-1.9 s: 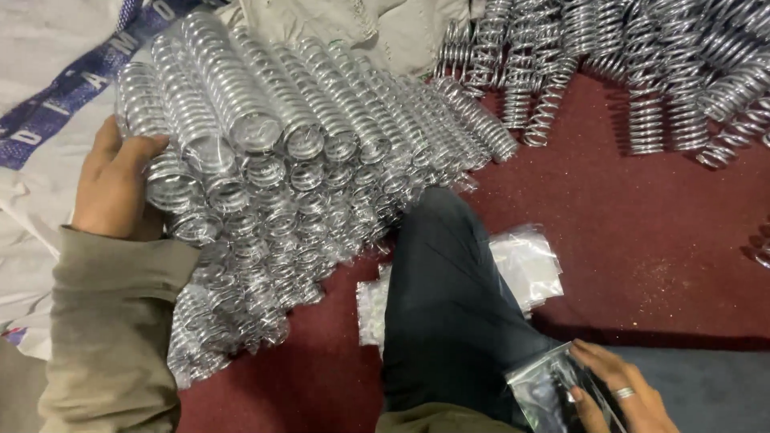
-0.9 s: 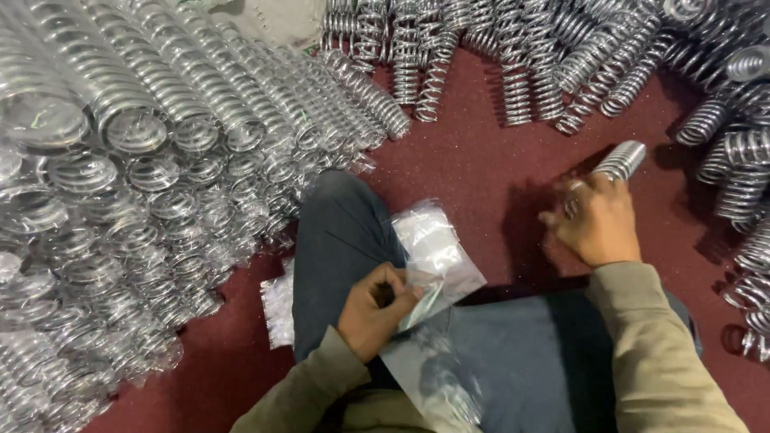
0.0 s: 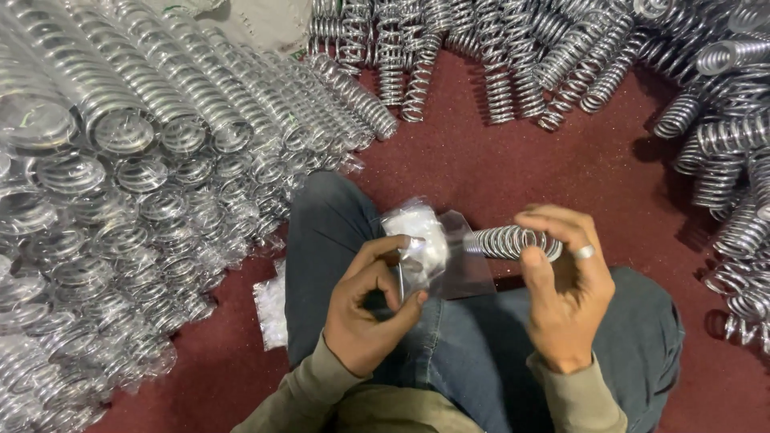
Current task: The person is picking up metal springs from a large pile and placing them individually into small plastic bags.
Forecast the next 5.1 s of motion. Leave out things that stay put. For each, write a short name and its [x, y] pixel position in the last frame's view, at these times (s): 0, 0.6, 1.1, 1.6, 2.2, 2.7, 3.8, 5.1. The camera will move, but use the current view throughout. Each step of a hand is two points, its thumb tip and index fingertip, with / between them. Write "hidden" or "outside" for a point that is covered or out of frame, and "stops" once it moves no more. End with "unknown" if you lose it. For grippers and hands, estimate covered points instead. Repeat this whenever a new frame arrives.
clear plastic bag: [431, 274] [528, 366] [489, 339] [471, 337] [471, 332] [496, 295] [506, 251] [529, 258]
left hand: [422, 288]/[394, 310] [494, 305]/[518, 314] [523, 269]/[518, 258] [505, 276]/[509, 280] [517, 225]/[515, 235] [498, 219]/[497, 231] [486, 222]/[488, 231] [529, 246]/[511, 228]
right hand: [514, 243]/[514, 221] [606, 282]/[604, 288] [534, 248]/[536, 242] [548, 261]/[545, 264] [561, 234]/[555, 236] [551, 213]/[539, 225] [511, 228]/[518, 234] [556, 229]/[540, 233]

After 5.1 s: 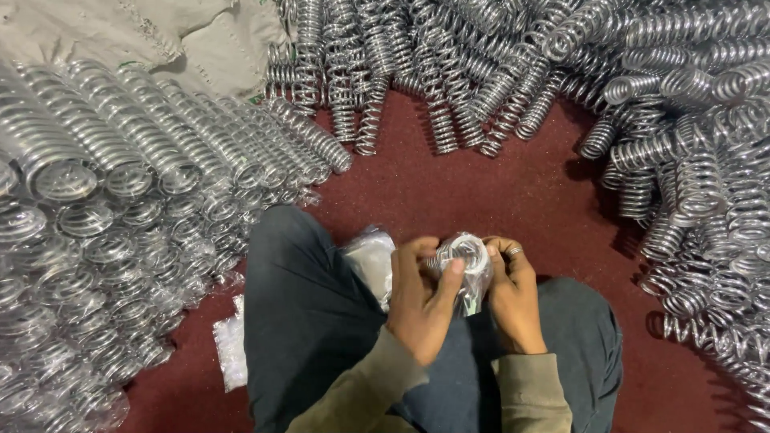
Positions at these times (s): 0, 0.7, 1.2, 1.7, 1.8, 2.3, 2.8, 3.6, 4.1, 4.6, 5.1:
metal coil spring: [461, 257] [462, 252] [462, 252] [462, 252] [462, 252] [462, 252] [462, 252] [463, 251] [467, 256] [440, 221] [439, 300]
clear plastic bag: [464, 274] [508, 357] [507, 354] [463, 321] [471, 302] [454, 287] [465, 284] [468, 254] [470, 263] [446, 218] [448, 299]
left hand: [459, 263]/[447, 248] [446, 303]/[458, 355] [461, 295]/[473, 334] [456, 242]/[453, 254] [457, 230]/[455, 240] [461, 220]/[458, 233] [471, 213]/[466, 224] [430, 244]/[428, 250] [424, 271]/[424, 237] [446, 274]/[427, 251] [461, 296]/[469, 289]
right hand: [492, 246]/[479, 251] [495, 250]/[489, 259] [514, 298]/[506, 305] [492, 239]/[491, 251] [494, 225]/[486, 240] [483, 271]/[492, 249] [492, 252]/[511, 263] [462, 262]/[462, 259] [461, 273]/[467, 276] [425, 299]/[454, 255] [436, 305]/[434, 302]

